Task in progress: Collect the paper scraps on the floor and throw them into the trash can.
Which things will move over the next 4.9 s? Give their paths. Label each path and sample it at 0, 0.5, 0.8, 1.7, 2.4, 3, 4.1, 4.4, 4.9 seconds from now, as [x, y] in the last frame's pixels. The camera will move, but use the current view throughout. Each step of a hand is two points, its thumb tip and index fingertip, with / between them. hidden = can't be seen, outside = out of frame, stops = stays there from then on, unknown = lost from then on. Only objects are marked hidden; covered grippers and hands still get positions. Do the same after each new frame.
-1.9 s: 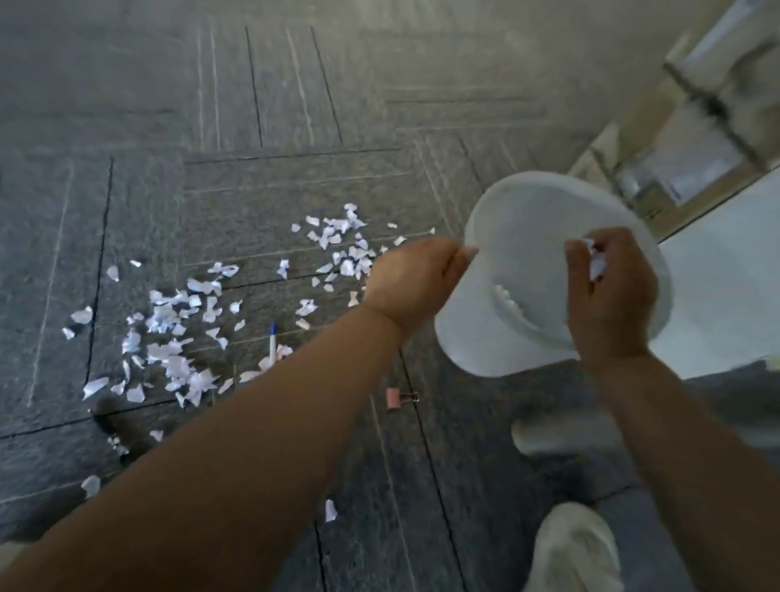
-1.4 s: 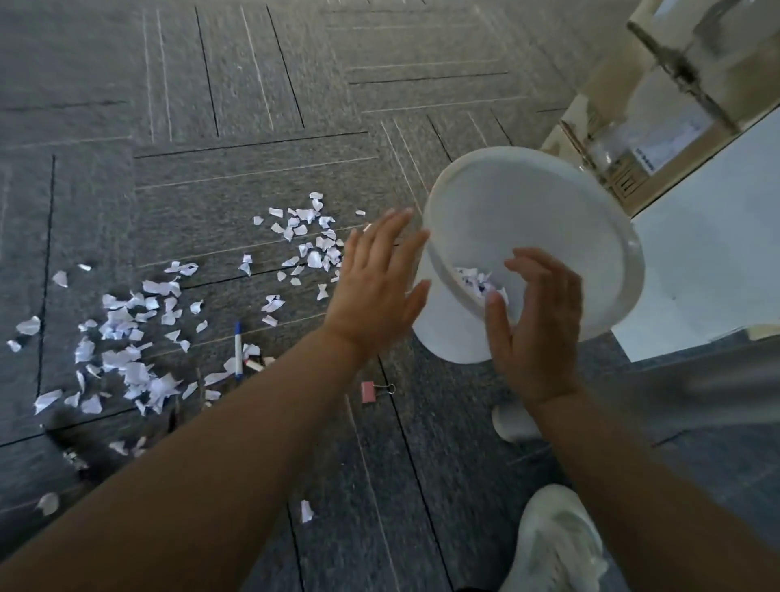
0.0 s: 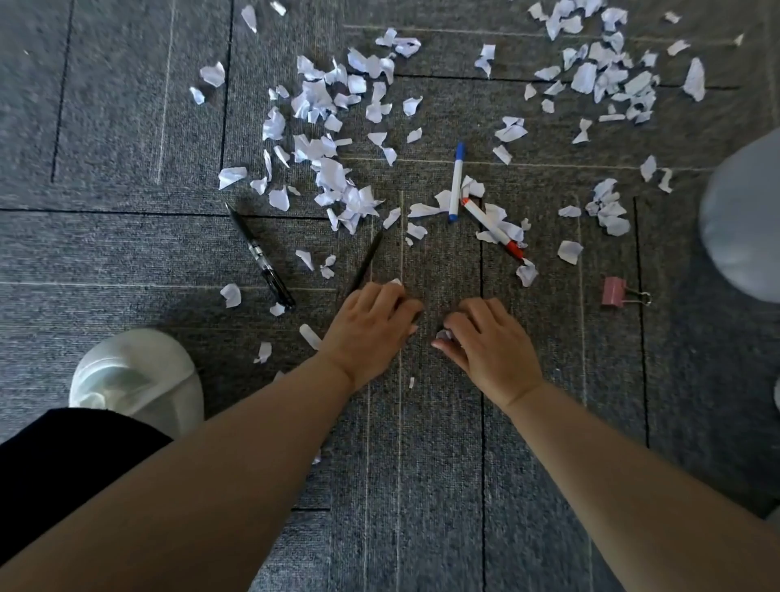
handful of paper scraps: [392, 293] [383, 290] [370, 303] hidden hidden hidden hidden hidden hidden
handful of paper scraps: [446, 333] [496, 333] [508, 343] hidden hidden hidden hidden hidden hidden
handful of paper scraps: [346, 199] [346, 199] [346, 199] [346, 199] [346, 199] [332, 163] outside hidden outside
handful of paper scraps: [607, 207] [607, 207] [607, 207] [607, 207] [607, 207] [522, 185] hidden outside outside
pink binder clip: [617, 292] [617, 292] [617, 292] hidden hidden [583, 265] [568, 258] stops
left hand: [411, 321]/[411, 303] [407, 314]/[394, 284] [399, 315]/[377, 304] unknown
right hand: [437, 334]/[452, 323] [483, 338]/[504, 340] [502, 344]/[513, 350] unknown

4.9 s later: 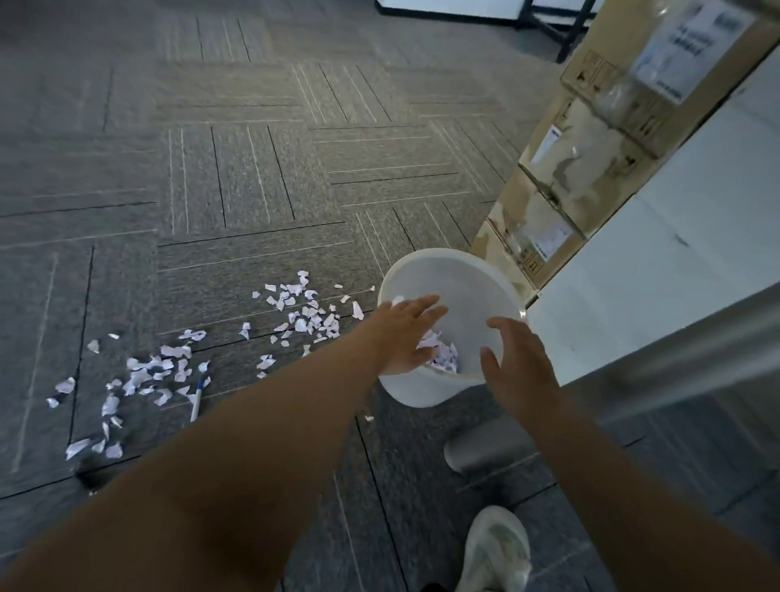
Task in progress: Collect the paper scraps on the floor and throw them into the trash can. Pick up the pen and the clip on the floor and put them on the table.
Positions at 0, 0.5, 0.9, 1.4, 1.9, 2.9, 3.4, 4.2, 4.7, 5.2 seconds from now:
handful of paper scraps: hidden hidden hidden hidden hidden hidden outside [109, 579] [105, 538] [110, 575]
handful of paper scraps: hidden hidden hidden hidden hidden [145, 482] [145, 482] [145, 482] [145, 482] [126, 481]
thin black pen: [172, 497] [172, 497] [172, 497] [172, 497] [172, 497] [172, 497] [172, 497] [172, 497] [179, 482] [120, 451]
left hand: [435, 345]/[447, 302] [359, 490]/[388, 420] outside outside outside [89, 528]/[74, 501] [100, 571]/[75, 549] [99, 584]/[73, 556] [132, 553]/[119, 526] [113, 550]/[109, 544]
right hand: [477, 347]/[486, 318] [483, 487]/[494, 437] outside outside/[201, 556] [114, 422]/[122, 338] [161, 500]/[164, 466] outside/[154, 566] [133, 534]/[162, 476] [152, 538]/[177, 480] [126, 512]/[115, 461]

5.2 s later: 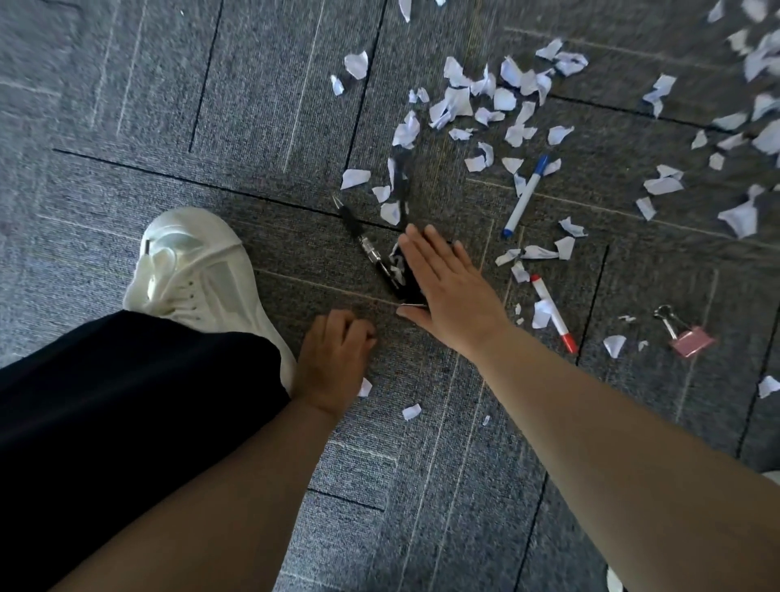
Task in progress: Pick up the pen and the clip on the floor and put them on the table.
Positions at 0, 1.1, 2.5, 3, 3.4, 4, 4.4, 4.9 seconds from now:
handful of paper scraps: [356, 354] [357, 366] outside hidden hidden hidden hidden hidden
handful of paper scraps: [400, 260] [441, 315] outside hidden hidden hidden hidden hidden
handful of paper scraps: hidden hidden hidden hidden hidden [429, 431] [413, 412] [343, 385]
handful of paper scraps: hidden hidden hidden hidden hidden [548, 316] [548, 316] [497, 333]
thin black pen: [403, 214] [384, 246] stops
left hand: [370, 337]/[366, 327] [378, 363]/[364, 356] outside unknown
right hand: [396, 305]/[406, 232] [432, 351]/[431, 319] outside unknown

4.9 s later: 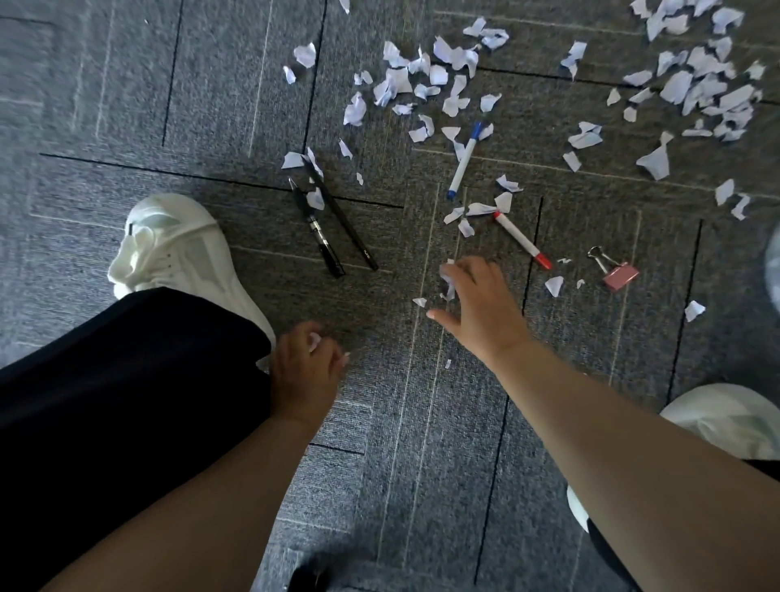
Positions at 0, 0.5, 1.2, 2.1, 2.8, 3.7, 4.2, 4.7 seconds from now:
handful of paper scraps: [316, 342] [317, 342] [319, 322] [421, 298] [420, 301] hidden hidden hidden
handful of paper scraps: [448, 283] [443, 284] [439, 288] [482, 296] [485, 302] outside hidden hidden
left hand: [338, 368]/[329, 367] [334, 343]/[312, 328] [330, 321]/[319, 320] [429, 297]/[431, 280] [427, 300]/[421, 301] unknown
right hand: [430, 309]/[444, 268] [430, 301]/[444, 262] [429, 295]/[443, 270] [468, 288]/[471, 261] [478, 288]/[480, 294] outside outside [703, 310]/[719, 288]

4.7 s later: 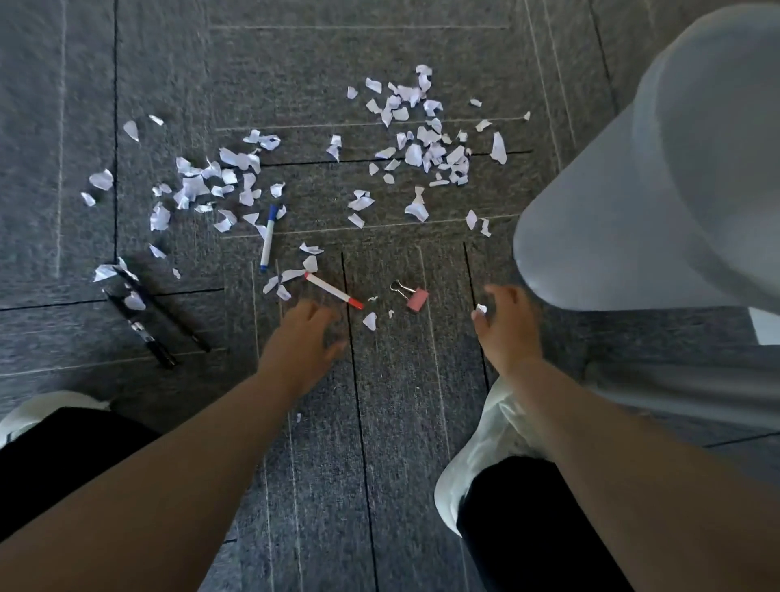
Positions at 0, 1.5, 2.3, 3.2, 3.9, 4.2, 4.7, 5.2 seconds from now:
handful of paper scraps: [481, 309] [370, 317] [388, 310] [387, 297] [377, 302] [389, 293] [384, 299] [382, 297]
left hand: [345, 339]/[335, 312] [282, 370]/[290, 376] [303, 382]/[298, 390] [290, 310]/[308, 315] [282, 288]/[268, 282] [277, 284]/[271, 287] [279, 291]/[265, 283] [275, 286]/[267, 291]
right hand: [475, 310]/[484, 290] [357, 318]/[365, 318] [390, 317]/[380, 306] [382, 304]/[384, 310] [377, 304]/[374, 297] [392, 289]/[393, 294] [381, 297]/[384, 294] [387, 295]/[383, 289]

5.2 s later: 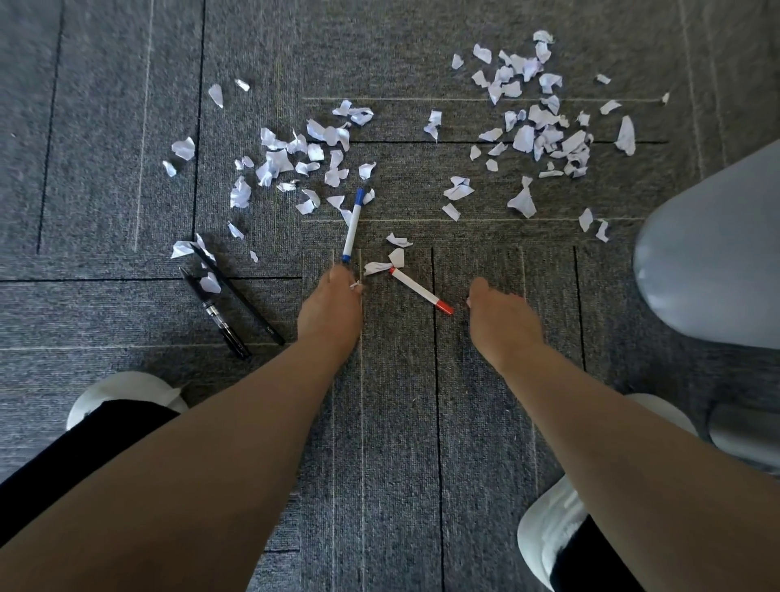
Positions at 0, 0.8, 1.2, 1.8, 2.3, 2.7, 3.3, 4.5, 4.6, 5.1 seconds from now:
pile of white paper scraps: [536, 116] [536, 116] [536, 116] [536, 116] [536, 116] [536, 116] [536, 116] [516, 139] [514, 139] [497, 138]
handful of paper scraps: [469, 302] outside hidden hidden hidden hidden hidden hidden hidden hidden
handful of paper scraps: [356, 283] [574, 139] hidden hidden hidden hidden hidden hidden hidden hidden
left hand: [358, 280]/[348, 285] [578, 135]/[552, 151] unknown
right hand: [480, 301]/[475, 293] outside unknown

